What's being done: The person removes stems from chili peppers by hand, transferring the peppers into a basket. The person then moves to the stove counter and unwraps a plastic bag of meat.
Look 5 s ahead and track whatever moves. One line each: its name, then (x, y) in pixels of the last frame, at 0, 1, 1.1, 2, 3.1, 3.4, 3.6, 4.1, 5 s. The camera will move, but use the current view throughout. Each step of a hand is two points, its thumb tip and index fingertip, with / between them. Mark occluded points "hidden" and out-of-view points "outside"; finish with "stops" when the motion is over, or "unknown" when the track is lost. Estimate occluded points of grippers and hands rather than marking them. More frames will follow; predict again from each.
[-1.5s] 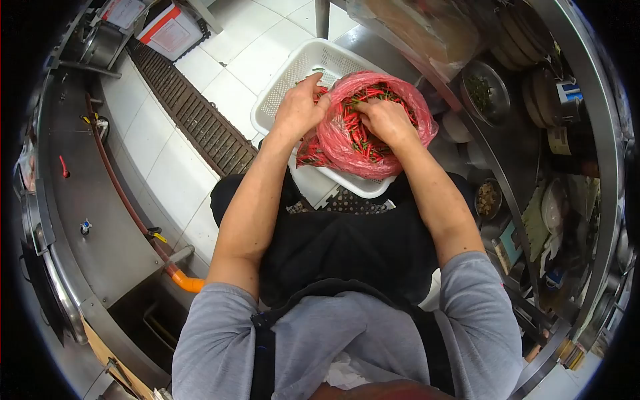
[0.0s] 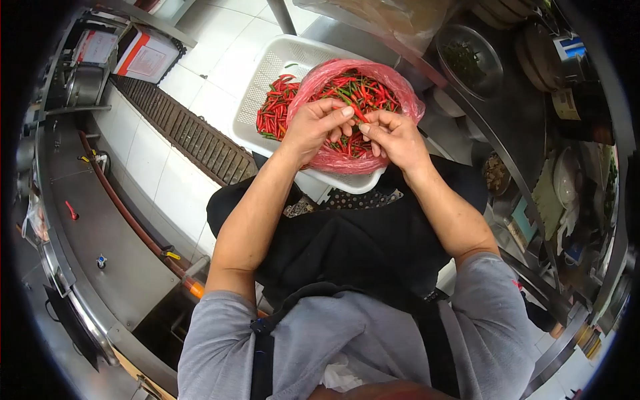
small bunch of red chili peppers: (355, 111) (350, 135) (351, 141) (335, 121) (257, 85) (271, 89) hidden hidden hidden
left hand: (348, 108)/(351, 112) (351, 138)/(349, 137) (356, 142)/(349, 140) (342, 115)/(340, 109) (271, 78)/(269, 78) (270, 89)/(263, 78) (283, 85)/(280, 74) (332, 116)/(328, 106) (338, 97)/(341, 96)
right hand: (363, 122)/(359, 122) (365, 143)/(362, 138) (368, 142)/(365, 137) (350, 126)/(349, 127) (476, 76)/(482, 71) (502, 71)/(512, 63) (362, 110)/(360, 96) (351, 116)/(356, 109) (349, 109)/(351, 105)

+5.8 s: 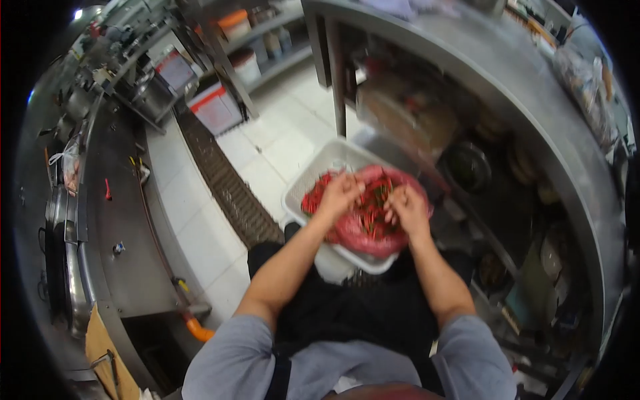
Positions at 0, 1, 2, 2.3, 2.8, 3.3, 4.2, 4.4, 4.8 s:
small bunch of red chili peppers: (355, 189) (396, 205) (392, 232) (382, 241) (346, 267) (372, 224) (365, 195) (370, 200) (378, 198)
left hand: (362, 183)/(362, 178) (393, 207)/(389, 202) (398, 229)/(394, 227) (382, 230)/(384, 231) (370, 245)/(369, 252) (379, 213)/(381, 213) (372, 197)/(370, 196) (377, 203)/(375, 200) (386, 200)/(382, 197)
right hand: (391, 194)/(392, 195) (411, 212)/(410, 202) (402, 236)/(402, 234) (395, 238)/(395, 236) (358, 279)/(357, 271) (384, 232)/(381, 233) (379, 200)/(378, 200) (383, 204)/(384, 207) (394, 199)/(392, 203)

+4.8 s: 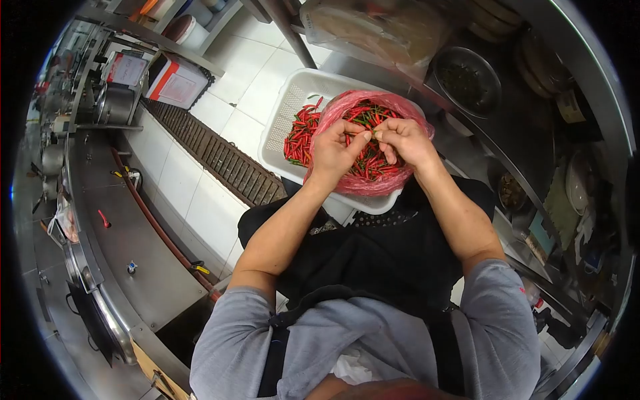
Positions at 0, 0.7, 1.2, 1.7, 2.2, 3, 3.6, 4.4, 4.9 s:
small bunch of red chili peppers: (357, 134) (344, 143) (339, 169) (338, 143) hidden hidden hidden hidden hidden
left hand: (367, 135)/(361, 132) (348, 125)/(349, 130) (358, 158)/(362, 162) (350, 136)/(356, 134) (300, 102)/(304, 84) (290, 115)/(293, 101) (352, 140)/(354, 128) (368, 138)/(368, 139) (364, 141)/(363, 141)
right hand: (378, 132)/(376, 137) (365, 144)/(360, 143) (364, 179)/(354, 174) (356, 164)/(348, 163) (484, 74)/(487, 63) (356, 123)/(361, 110) (376, 136)/(378, 127) (376, 126)/(375, 124) (375, 134)/(373, 126)

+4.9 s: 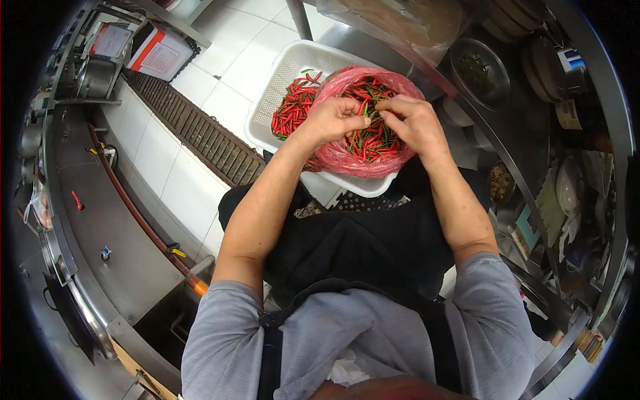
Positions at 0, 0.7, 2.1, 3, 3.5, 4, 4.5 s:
small bunch of red chili peppers: (363, 109) (355, 100) (340, 124) (309, 73) (351, 99) (351, 103) hidden
left hand: (370, 119)/(367, 118) (363, 105)/(366, 104) (349, 105)/(350, 106) (319, 76)/(323, 69) (357, 97)/(364, 91) (355, 106)/(359, 102) (300, 82)/(295, 66)
right hand: (383, 112)/(381, 104) (372, 114)/(369, 113) (367, 139)/(356, 128) (494, 74)/(503, 65) (366, 120)/(366, 114) (358, 141)/(347, 136) (496, 108)/(504, 85)

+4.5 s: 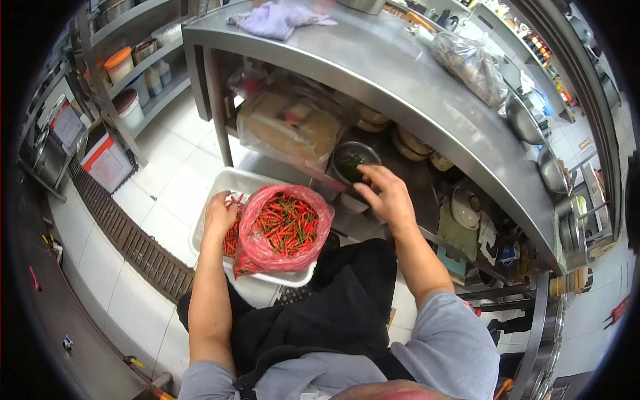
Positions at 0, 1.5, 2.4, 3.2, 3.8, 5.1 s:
left hand: (232, 202)/(227, 189) (233, 197)/(231, 185) (281, 227)/(277, 222) (282, 220)/(278, 214) (281, 212)/(277, 215) (239, 204)/(236, 197)
right hand: (360, 185)/(362, 168) (465, 53)/(465, 39) (301, 218)/(300, 212) (305, 210)/(304, 204) (290, 228)/(292, 230) (347, 169)/(347, 160)

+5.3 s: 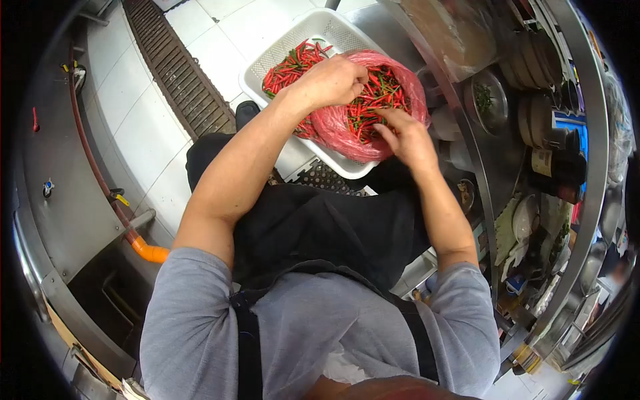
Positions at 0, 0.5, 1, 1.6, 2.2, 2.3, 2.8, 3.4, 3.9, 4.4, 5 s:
small bunch of red chili peppers: hidden hidden (388, 99) (376, 96) (390, 92) (391, 92) (371, 96) (384, 95) (400, 110) (409, 126) (350, 64)
left hand: (357, 81)/(362, 79) (352, 70)/(356, 62) (383, 113)/(387, 90) (385, 102)/(388, 95) (386, 85)/(387, 85) (386, 85)/(387, 86) (378, 77)/(382, 79) (386, 94)/(388, 88) (408, 100)/(411, 95) (415, 119)/(414, 116) (361, 61)/(357, 63)
right hand: (377, 124)/(378, 110) (379, 114)/(380, 109) (404, 102)/(403, 96) (387, 110)/(384, 105) (397, 104)/(394, 101) (399, 104)/(395, 100) (389, 109)/(382, 105) (389, 108)/(383, 106) (402, 129)/(401, 125) (419, 145)/(420, 136) (462, 138)/(460, 127)

